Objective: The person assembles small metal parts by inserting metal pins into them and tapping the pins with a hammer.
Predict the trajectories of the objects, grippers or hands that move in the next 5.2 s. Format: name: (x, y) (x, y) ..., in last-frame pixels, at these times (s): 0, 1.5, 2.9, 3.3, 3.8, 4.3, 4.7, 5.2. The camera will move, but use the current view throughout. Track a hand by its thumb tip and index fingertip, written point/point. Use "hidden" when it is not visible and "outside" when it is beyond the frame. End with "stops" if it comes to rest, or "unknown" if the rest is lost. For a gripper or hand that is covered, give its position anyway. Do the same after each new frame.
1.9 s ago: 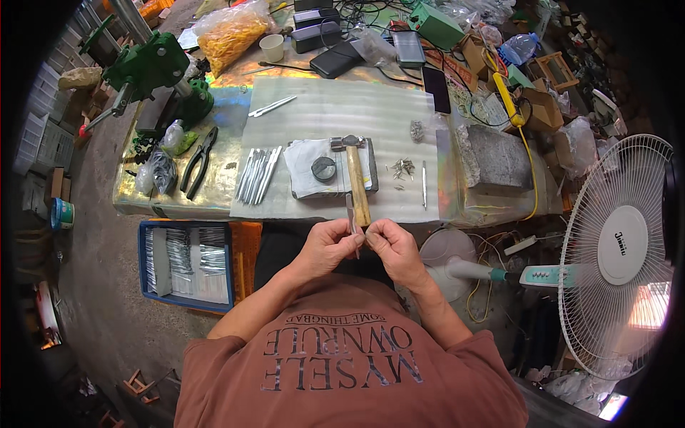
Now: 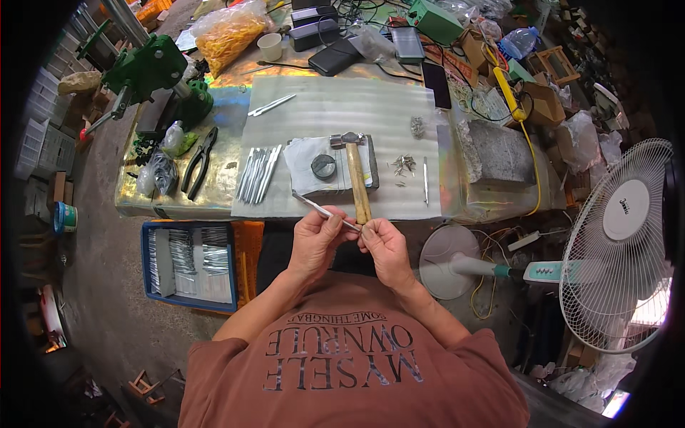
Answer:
wooden-handled ball-peen hammer: (356, 172) (356, 172) (356, 166) (379, 149) (430, 137) (500, 106) (399, 119) (397, 130)
slim silver metal part: (325, 212) (316, 208) hidden hidden (324, 167) (330, 164) stops
left hand: (336, 215)/(343, 212) (326, 210)/(332, 209) (327, 167)/(327, 163) (326, 170)/(328, 165) (328, 169)/(328, 165) stops
right hand: (366, 228)/(361, 233) (360, 224)/(357, 230) (356, 198)/(369, 185) (389, 194)/(395, 155) (438, 203)/(454, 148) (465, 190)/(481, 131) (444, 191)/(442, 136) (440, 196)/(434, 142)

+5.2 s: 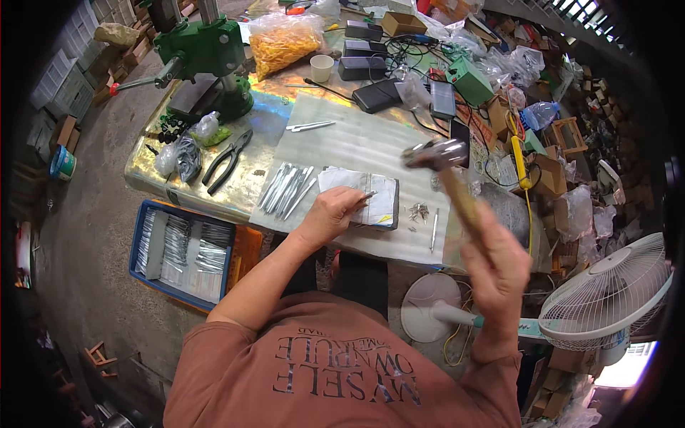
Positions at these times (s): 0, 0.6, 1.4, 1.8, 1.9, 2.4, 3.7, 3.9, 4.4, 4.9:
wooden-handled ball-peen hammer: (456, 193) (413, 194) (390, 207) stops
left hand: (361, 203)/(362, 199) (365, 201)/(364, 197) (283, 193)/(277, 193) (285, 195)/(278, 196) (286, 192)/(278, 192) (303, 151)/(298, 149) (302, 193)/(291, 167) (300, 190)/(291, 165) (299, 188)/(293, 159) (291, 179)/(288, 161)
right hand: (465, 249)/(475, 206) (415, 234)/(424, 200) (386, 229)/(397, 204) (406, 232)/(415, 212) (412, 235)/(418, 217) (421, 251)/(417, 244) (414, 234)/(414, 229) stops

